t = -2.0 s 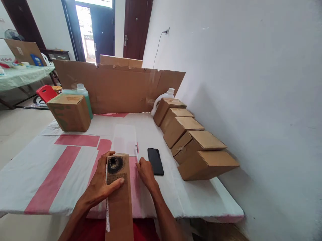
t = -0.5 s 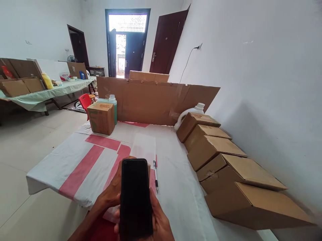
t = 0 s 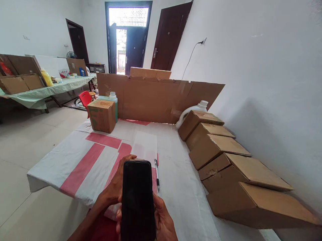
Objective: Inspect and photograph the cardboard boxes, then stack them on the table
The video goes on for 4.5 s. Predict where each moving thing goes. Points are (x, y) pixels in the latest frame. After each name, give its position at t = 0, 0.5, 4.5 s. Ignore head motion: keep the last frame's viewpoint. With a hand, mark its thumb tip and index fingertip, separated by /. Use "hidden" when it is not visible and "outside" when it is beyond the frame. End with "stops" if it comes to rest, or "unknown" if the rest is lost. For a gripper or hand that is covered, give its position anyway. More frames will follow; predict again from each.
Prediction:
green-printed coconut cardboard box: (102, 116) (102, 116) (117, 137)
black smartphone: (138, 200) (142, 201) (175, 176)
right hand: (149, 190)/(123, 199) (154, 191)/(130, 200) (118, 176)/(114, 161)

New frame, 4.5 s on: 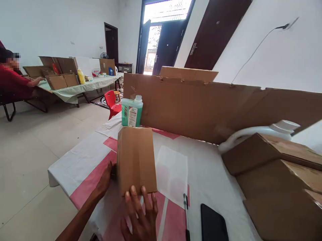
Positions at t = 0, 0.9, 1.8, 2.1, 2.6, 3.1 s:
green-printed coconut cardboard box: (136, 161) (150, 206) outside outside outside outside
black and clear pen: (186, 216) (186, 216) (186, 216) (184, 212) (179, 206) outside
right hand: (130, 211)/(127, 193) (193, 219)/(191, 194) (209, 216)/(179, 193) (191, 220)/(161, 216) outside outside

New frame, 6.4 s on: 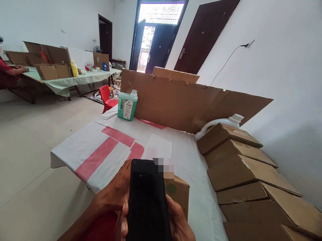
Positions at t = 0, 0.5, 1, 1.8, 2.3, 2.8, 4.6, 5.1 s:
green-printed coconut cardboard box: hidden hidden (183, 198) (149, 209) (142, 193) (130, 178) (122, 110) (122, 110)

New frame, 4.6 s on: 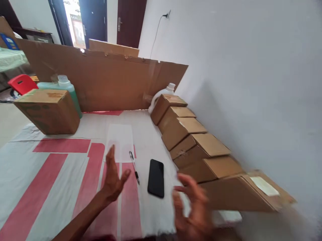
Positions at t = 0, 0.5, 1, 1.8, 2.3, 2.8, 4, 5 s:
narrow cardboard box with white label: (241, 193) (238, 193) (132, 164) (103, 156) (107, 167) (116, 162) outside outside
black and clear pen: (134, 167) (134, 167) (134, 167) (134, 167) (134, 167) (134, 167) (134, 167) (150, 165)
left hand: (129, 168)/(114, 147) outside/(202, 190) (116, 205)/(98, 175) (103, 202)/(92, 179) (118, 196)/(115, 171) (103, 174)/(93, 141) (105, 194)/(101, 173) (113, 201)/(107, 175)
right hand: (173, 192)/(185, 176) (253, 209)/(234, 185) (134, 184)/(135, 168) (115, 173)/(116, 161) unknown

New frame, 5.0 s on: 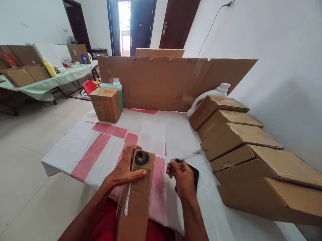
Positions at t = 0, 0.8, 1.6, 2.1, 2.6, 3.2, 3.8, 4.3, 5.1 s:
narrow cardboard box with white label: (136, 195) (137, 195) (138, 196) (142, 198) (136, 202) (129, 209) (133, 193) (128, 189) (113, 186)
black smartphone: (193, 177) (193, 177) (188, 178) (195, 185) (152, 184) (150, 179) (174, 174) (191, 181) (193, 181)
black and clear pen: (184, 159) (178, 146) (166, 157) stops
right hand: (170, 160)/(170, 165) (166, 152)/(167, 158) (180, 176)/(193, 180) (187, 176)/(175, 169) (160, 166)/(139, 166) (159, 166)/(143, 162) (184, 164)/(162, 162) (198, 176)/(195, 181) (128, 203)/(129, 170)

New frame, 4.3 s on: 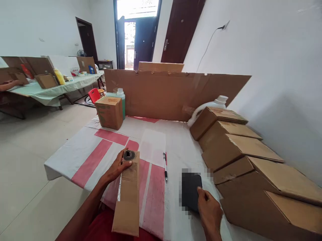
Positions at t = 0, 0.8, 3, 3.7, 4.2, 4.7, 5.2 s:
narrow cardboard box with white label: (128, 194) (114, 189) (106, 118) stops
small plain cardboard box: (274, 216) (274, 216) (273, 216) (132, 153) (139, 154) (146, 153) (148, 152)
left hand: (131, 160)/(128, 149) (98, 184)/(106, 171) (223, 223)/(208, 179) unknown
right hand: (198, 187)/(196, 193) (127, 210)/(129, 176) outside/(296, 225) (143, 168)/(146, 158) (150, 164)/(150, 161) (156, 161)/(149, 165) (165, 168)/(163, 159)

